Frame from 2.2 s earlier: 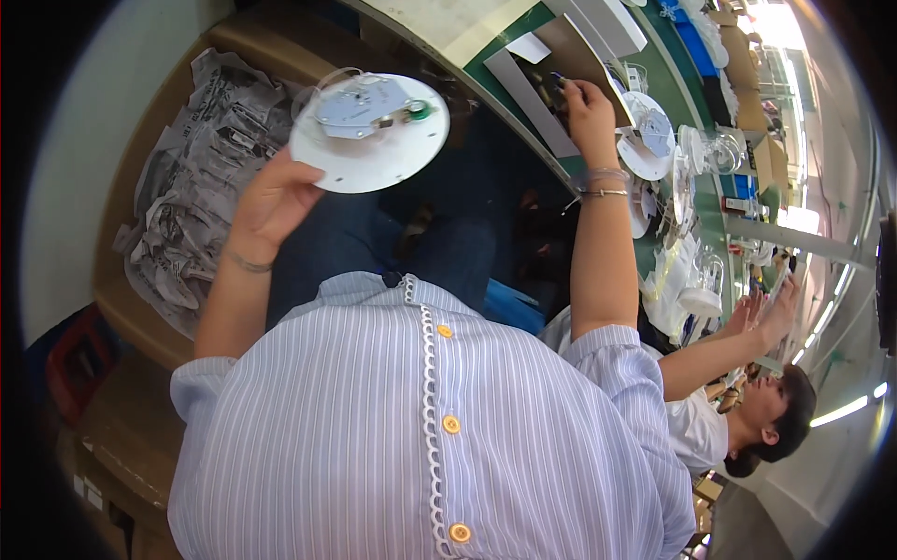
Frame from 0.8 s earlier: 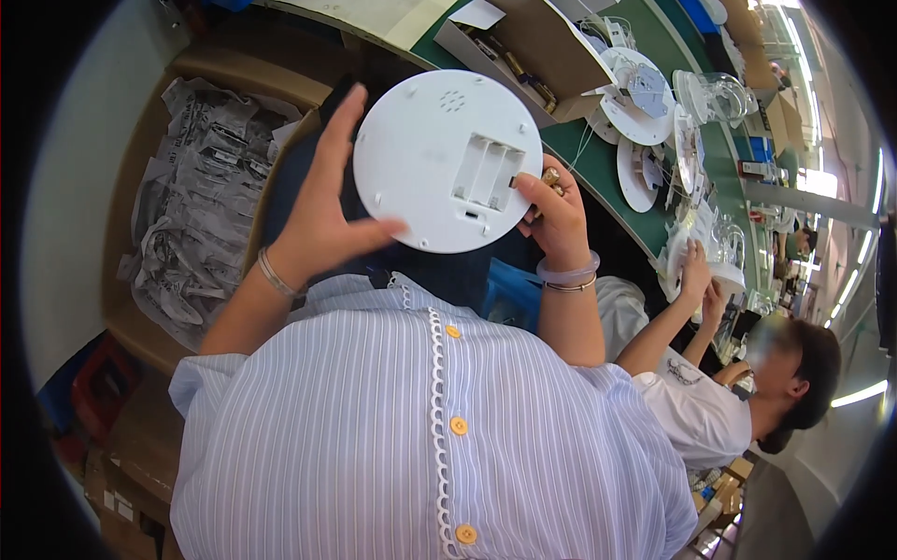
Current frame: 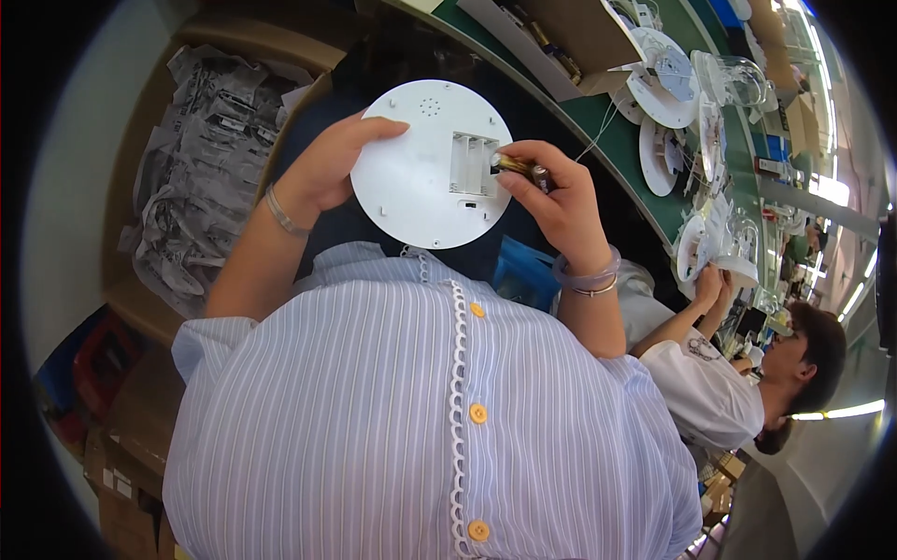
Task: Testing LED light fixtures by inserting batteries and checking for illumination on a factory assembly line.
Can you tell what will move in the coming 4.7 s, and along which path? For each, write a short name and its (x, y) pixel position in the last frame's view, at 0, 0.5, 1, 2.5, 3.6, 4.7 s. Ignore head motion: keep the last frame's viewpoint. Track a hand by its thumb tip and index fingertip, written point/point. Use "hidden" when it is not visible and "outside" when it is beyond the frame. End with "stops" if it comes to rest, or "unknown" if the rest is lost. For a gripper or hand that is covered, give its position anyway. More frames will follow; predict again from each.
round white LED base plate: (432, 164) (429, 180) (431, 205) (426, 175) (438, 157) (426, 140)
gold and blue battery: (513, 164) (470, 172) (449, 221) (446, 176) (458, 152) (444, 134)
gold and blue battery: (541, 176) (492, 179) hidden (537, 152) (478, 159) (460, 129)
left hand: (400, 119)/(417, 117) (418, 136)/(425, 123) (428, 167)/(440, 153) (402, 138)/(414, 136) (394, 125)/(410, 123) (378, 124)/(397, 113)
right hand: (506, 177)/(512, 149) (461, 185)/(463, 165) (467, 213)/(471, 170) (528, 158)/(530, 132) (483, 179)/(525, 132) (548, 86)/(560, 61)

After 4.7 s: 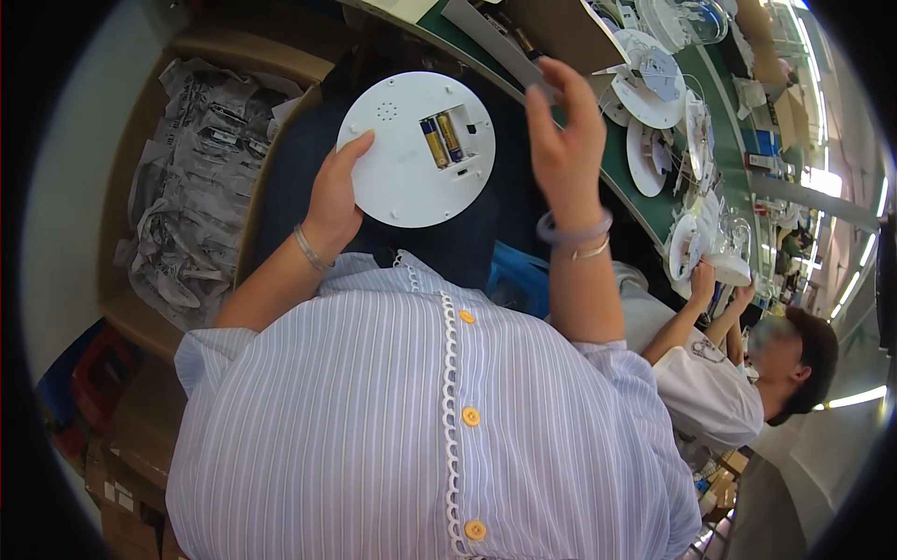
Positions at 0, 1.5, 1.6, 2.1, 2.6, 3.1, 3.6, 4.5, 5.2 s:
round white LED base plate: (416, 150) (424, 162) (424, 162) (423, 158) (418, 162) (414, 154) (407, 151) (214, 120) (182, 261)
gold and blue battery: (435, 143) (446, 159) (445, 159) (445, 153) (438, 160) (435, 157) (407, 142) hidden hidden
gold and blue battery: (450, 137) (463, 154) (463, 154) (462, 148) (456, 155) (455, 153) (430, 137) hidden hidden
gold and blue battery: hidden (480, 151) (480, 151) (479, 145) (473, 151) (473, 156) (454, 132) hidden hidden
left hand: (369, 134)/(388, 123) (376, 144)/(391, 126) (375, 144)/(391, 125) (372, 140)/(388, 122) (361, 145)/(376, 121) (353, 129)/(369, 106) (326, 117)/(367, 102) (181, 134)/(227, 80) (130, 206)/(179, 82)
right hand: (535, 93)/(547, 67) (476, 137)/(486, 115) (473, 138)/(481, 116) (481, 121)/(474, 106) (478, 129)/(476, 110) (472, 121)/(475, 114) (494, 166)/(457, 123) (443, 222)/(427, 193) (464, 270)/(435, 215)

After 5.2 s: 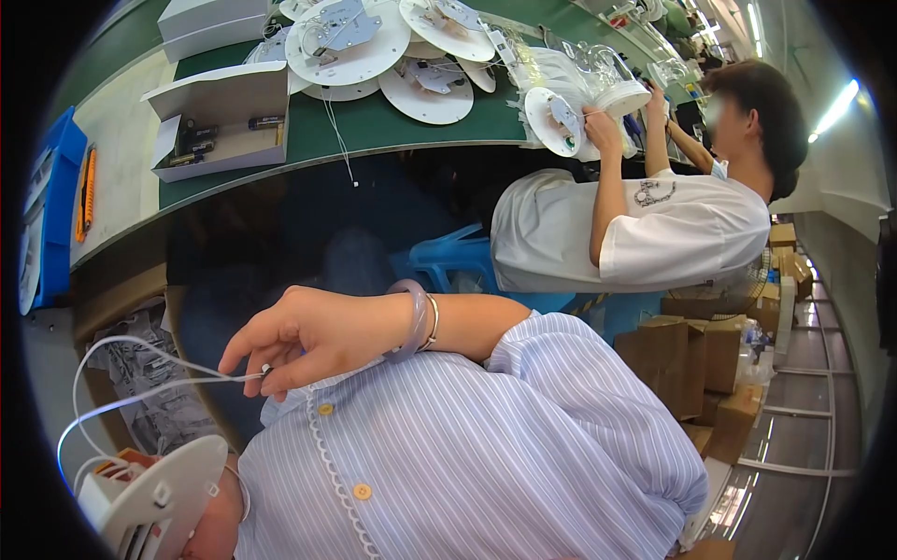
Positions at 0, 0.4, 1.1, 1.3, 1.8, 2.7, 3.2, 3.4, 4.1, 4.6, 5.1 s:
round white LED base plate: (157, 501) (127, 397) (234, 240) (309, 57) (478, 30) (477, 22) stops
left hand: (125, 492)/(89, 430) (128, 492)/(103, 444) (268, 334)/(277, 327) (234, 362)/(246, 358) (189, 377)/(190, 356) (149, 377)/(136, 352) (145, 363)/(138, 346) (147, 372)/(140, 360) (261, 442)/(260, 443) (262, 416)/(258, 417) (260, 396)/(254, 397)
right hand: (275, 391)/(232, 370) (282, 367)/(242, 352) (320, 247)/(286, 213) (424, 85)/(386, 59) (505, 57)/(490, 46) (502, 46)/(483, 51) (443, 63)/(438, 68) (277, 123)/(272, 123) (289, 122)/(288, 114) (286, 132)/(288, 116) (285, 114)/(284, 109)

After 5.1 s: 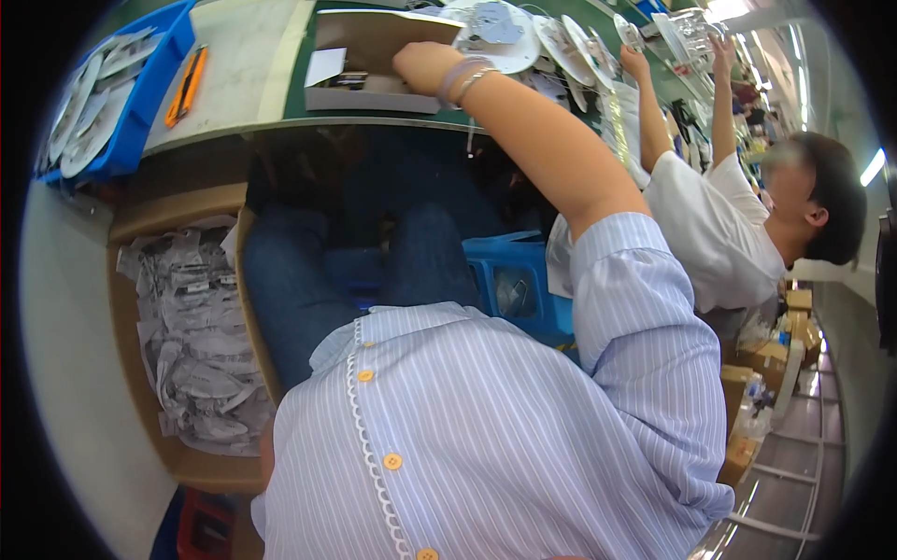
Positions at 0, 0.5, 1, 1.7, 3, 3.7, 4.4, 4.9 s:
bunch of gold and blue batteries: hidden (429, 56) (457, 51) (524, 82) (521, 105) (497, 123) (476, 138) (473, 144)
crumpled newspaper: (196, 336) (180, 379) (195, 393) (190, 390) (180, 396) (182, 408) (185, 402) (195, 394)
left hand: (288, 348)/(280, 348) (281, 402)/(273, 416) (216, 345)/(193, 349) (203, 285)/(192, 272) (208, 327)/(173, 303) (224, 350)/(215, 340) (234, 315)/(227, 302) (289, 375)/(284, 377)
right hand: (414, 79)/(411, 76) (431, 62)/(421, 51) (443, 57)/(438, 44) (526, 68)/(516, 62) (525, 90)/(516, 84) (496, 110)/(487, 105) (476, 124)/(466, 121) (470, 131)/(461, 127)

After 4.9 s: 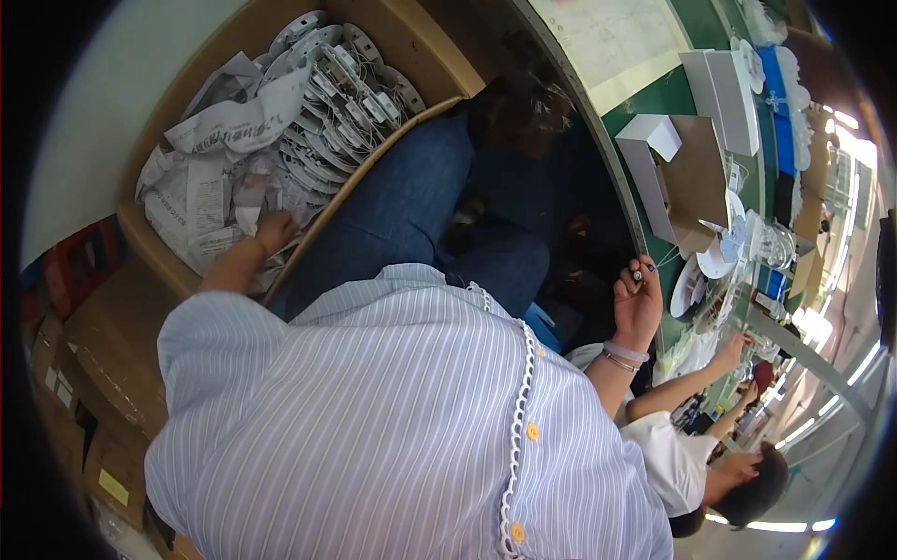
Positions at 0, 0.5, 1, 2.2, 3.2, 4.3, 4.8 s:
round white LED base plate: hidden hidden hidden (370, 100) outside (641, 334) (574, 324)
round white LED base plate: hidden hidden hidden (374, 112) (579, 26) (656, 129) (656, 129)
bunch of gold and blue batteries: (638, 276) (615, 274) (607, 270) (585, 282) (555, 346) (578, 392) (580, 370)
left hand: (297, 230)/(291, 225) (257, 214)/(247, 159) (295, 112)/(301, 102) (352, 116)/(354, 112) outside (581, 310)/(594, 304) (568, 317)/(577, 317)
right hand: (647, 268)/(644, 258) (626, 265)/(623, 254) (618, 259)/(613, 249) (593, 272)/(589, 263) (565, 337)/(565, 333) (605, 380)/(600, 356) (558, 361)/(576, 356)

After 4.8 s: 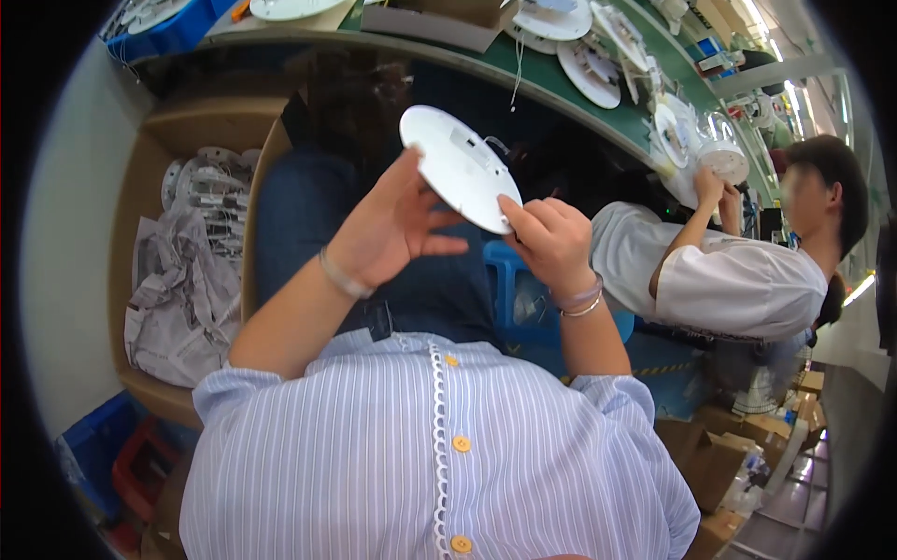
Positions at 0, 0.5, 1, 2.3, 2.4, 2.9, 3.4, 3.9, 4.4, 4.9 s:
round white LED base plate: (461, 168) (436, 184) (452, 199) (448, 185) (448, 189) (450, 203) (434, 200) (440, 218) (443, 213) (437, 186)
bunch of gold and blue batteries: (535, 214) (520, 195) (506, 201) (516, 197) (511, 202) (482, 197) (492, 231) (479, 221) (473, 210) hidden
gold and blue battery: hidden (505, 196) (485, 191) (463, 173) (463, 176) (459, 181) (423, 231) (459, 203) (452, 192) (450, 171)
left hand: (410, 151)/(462, 162) (407, 215)/(419, 190) (423, 231)/(433, 202) (418, 211)/(430, 187) (418, 216)/(430, 193) (422, 232)/(433, 205) (409, 227)/(422, 209) (414, 238)/(427, 222) (418, 239)/(428, 216) (404, 219)/(418, 194)
right hand: (507, 227)/(508, 200) (524, 189)/(511, 178) (490, 197)/(494, 180) (495, 196)/(506, 192) (484, 198)/(492, 188) (463, 193)/(466, 181) (464, 224)/(479, 209) (455, 216)/(464, 205) (458, 206)/(466, 193) (493, 212)/(480, 206)

